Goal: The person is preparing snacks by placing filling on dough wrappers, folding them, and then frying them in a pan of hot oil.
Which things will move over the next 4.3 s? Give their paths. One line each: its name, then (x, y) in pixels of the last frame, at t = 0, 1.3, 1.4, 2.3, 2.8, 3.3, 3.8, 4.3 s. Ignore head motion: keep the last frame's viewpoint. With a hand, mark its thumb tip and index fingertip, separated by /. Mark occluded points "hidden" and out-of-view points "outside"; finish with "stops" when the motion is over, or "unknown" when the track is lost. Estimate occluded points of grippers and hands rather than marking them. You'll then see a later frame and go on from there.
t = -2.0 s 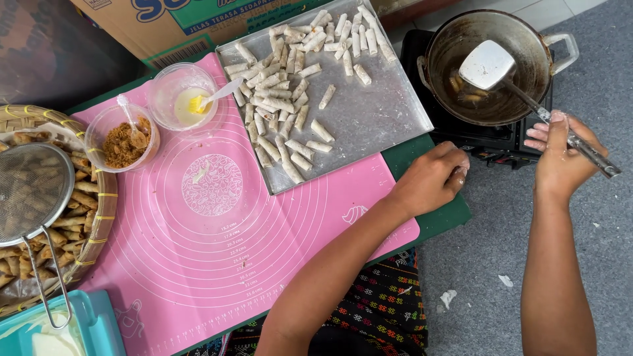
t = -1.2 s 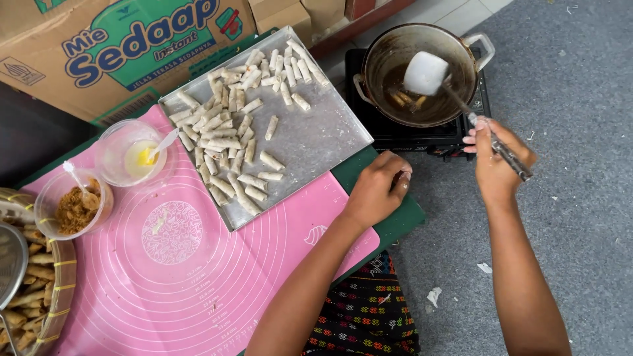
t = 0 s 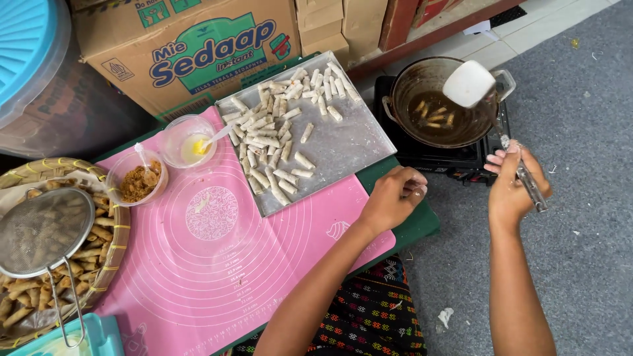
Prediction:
metal spatula: (492, 115) (450, 117) (418, 116) (81, 218) (88, 205) (135, 172) (397, 106) (482, 116)
wire mesh strainer: (46, 240) (46, 240) (46, 240) (68, 220) (4, 222) outside (295, 64) (417, 84)
left hand: (422, 191)/(425, 186) (340, 202)/(342, 196) (324, 205)/(326, 199) (94, 279)/(44, 283) (55, 291)/(31, 288) (5, 293)/outside (297, 170)/(300, 142) (407, 150)/(411, 135)
right hand: (515, 147)/(510, 141) (512, 152)/(496, 145) (483, 152)/(464, 143) (144, 221)/(141, 214) (158, 218)/(156, 209) (210, 188)/(201, 178) (463, 159)/(445, 142) (497, 149)/(498, 141)

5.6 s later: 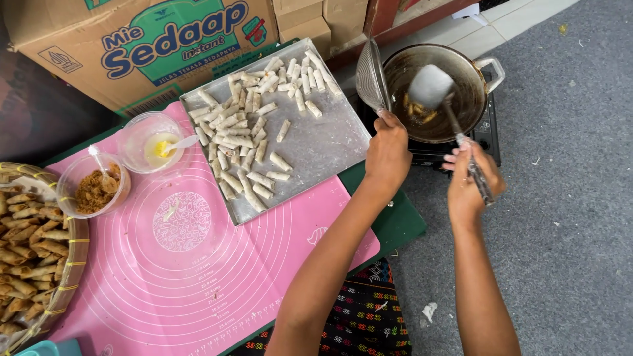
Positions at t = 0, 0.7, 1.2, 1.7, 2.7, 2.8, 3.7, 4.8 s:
metal spatula: (451, 117) (463, 117) (449, 116) (451, 135) (453, 118) (446, 131) (450, 112) (502, 105)
wire mesh strainer: (373, 79) (388, 86) (386, 86) (387, 85) (387, 85) (387, 85) (391, 84) (409, 88)
small batch of fried rolls: (417, 109) (422, 106) (425, 114) (423, 114) (417, 113) hidden hidden (437, 104)
left hand: (391, 147)/(380, 113) (397, 150)/(393, 113) (398, 150)/(393, 114) (398, 151)/(391, 118) (398, 149)/(391, 117) (397, 150)/(390, 116) (400, 144)/(394, 112) (411, 149)/(410, 112)
right hand: (466, 149)/(465, 142) (479, 141)/(479, 135) (471, 136)/(469, 128) (471, 163)/(470, 156) (470, 150)/(470, 143) (466, 154)/(464, 150) (464, 134)/(464, 129) (534, 118)/(528, 117)

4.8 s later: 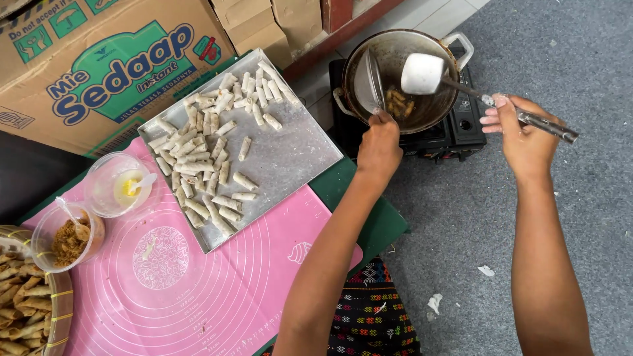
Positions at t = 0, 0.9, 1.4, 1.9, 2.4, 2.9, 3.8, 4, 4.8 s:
metal spatula: (465, 89) (454, 84) (445, 96) (443, 101) (457, 107) (444, 101) (444, 105) (436, 108) (433, 104)
wire mesh strainer: (370, 84) (360, 83) (372, 94) (377, 101) (380, 102) (380, 102) (387, 88) (388, 81) (381, 76)
small batch of fried rolls: (399, 103) (399, 103) (398, 101) (402, 104) (393, 106) (395, 102) (394, 88) (390, 92) (377, 87)
left hand: (383, 146)/(375, 108) (371, 142)/(365, 107) (382, 142)/(375, 127) (385, 145)/(385, 142) (385, 150)/(389, 149) (396, 140)/(398, 138) (396, 141)/(380, 121) (393, 143)/(377, 117) (387, 142)/(375, 111)
right hand: (499, 97)/(494, 97) (472, 112)/(473, 103) (475, 116)/(472, 108) (458, 125)/(458, 119) (476, 134)/(477, 130) (452, 128)/(453, 122) (460, 153)/(459, 146) (459, 160)/(456, 155) (450, 153)/(450, 141)

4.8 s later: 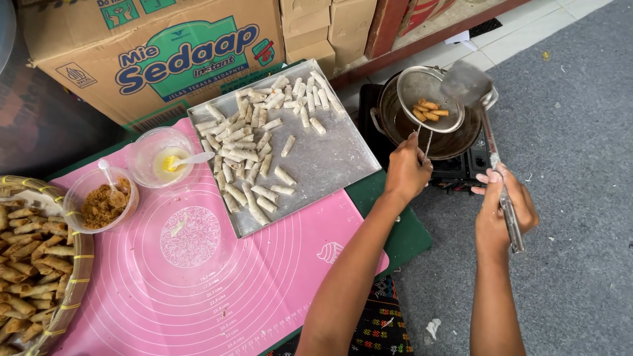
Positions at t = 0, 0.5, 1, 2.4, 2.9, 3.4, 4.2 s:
metal spatula: (488, 131) (478, 142) (473, 132) (559, 148) (558, 140) (324, 85) (66, 253)
wire mesh strainer: (430, 102) (429, 104) (429, 104) (450, 108) (437, 93) (128, 157) outside
small batch of fried rolls: (428, 110) (424, 106) (423, 109) (449, 114) (443, 98) (150, 155) outside
left hand: (425, 161)/(418, 132) (424, 164)/(418, 133) (425, 163)/(417, 132) (444, 158)/(436, 159) (438, 155)/(419, 123) (177, 249)/(150, 208) outside
right hand: (497, 175)/(499, 165) (498, 190)/(500, 182) (493, 177)/(491, 169) (574, 206)/(572, 190) (603, 214)/(591, 187) (410, 188)/(398, 171) (143, 280)/(148, 257)

